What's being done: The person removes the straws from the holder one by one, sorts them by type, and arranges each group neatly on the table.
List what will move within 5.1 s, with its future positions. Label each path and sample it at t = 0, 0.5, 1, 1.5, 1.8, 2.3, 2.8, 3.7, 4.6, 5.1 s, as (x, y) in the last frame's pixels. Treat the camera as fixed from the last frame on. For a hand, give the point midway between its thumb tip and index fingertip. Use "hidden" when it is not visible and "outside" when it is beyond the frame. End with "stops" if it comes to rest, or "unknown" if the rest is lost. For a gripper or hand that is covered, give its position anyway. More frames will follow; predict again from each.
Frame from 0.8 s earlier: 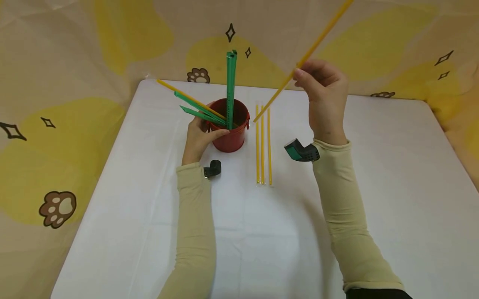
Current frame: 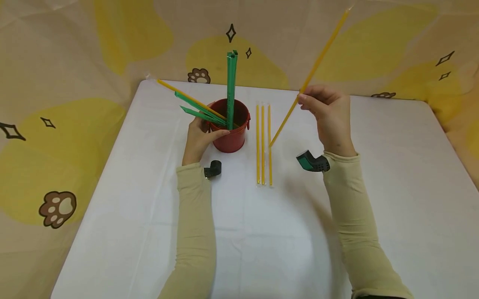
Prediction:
yellow wrapped straw: (308, 81) (299, 102) (289, 123) (283, 133) (281, 136) (277, 142) (277, 144) stops
right hand: (298, 95) (294, 109) (286, 124) (280, 130) (278, 133) (274, 136) (273, 137) (273, 137) (275, 136) (268, 131)

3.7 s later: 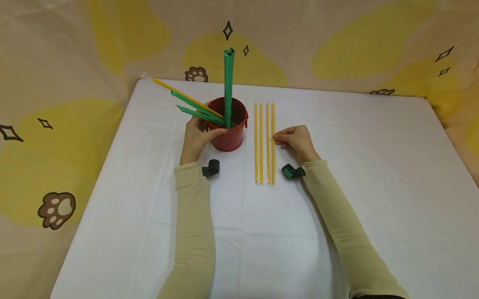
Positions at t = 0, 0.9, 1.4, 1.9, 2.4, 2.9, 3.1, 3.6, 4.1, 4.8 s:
right hand: (272, 136) (274, 135) (266, 130) (253, 121) (240, 111) (219, 106) (213, 104) (203, 101) (201, 105) (200, 109)

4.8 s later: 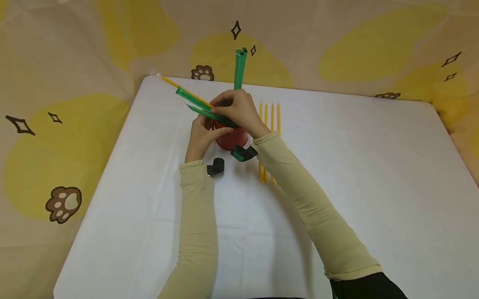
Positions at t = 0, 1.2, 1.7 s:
yellow wrapped straw: (199, 99) (204, 92) (213, 86)
right hand: (207, 107) (211, 103) (217, 97)

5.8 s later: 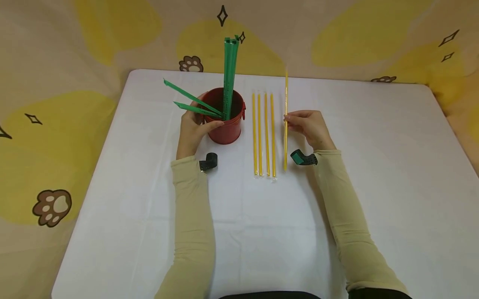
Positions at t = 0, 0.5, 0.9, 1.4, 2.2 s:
yellow wrapped straw: (286, 122) (279, 131) (277, 134) stops
right hand: (282, 117) (276, 126) (274, 128) (270, 129) (274, 128)

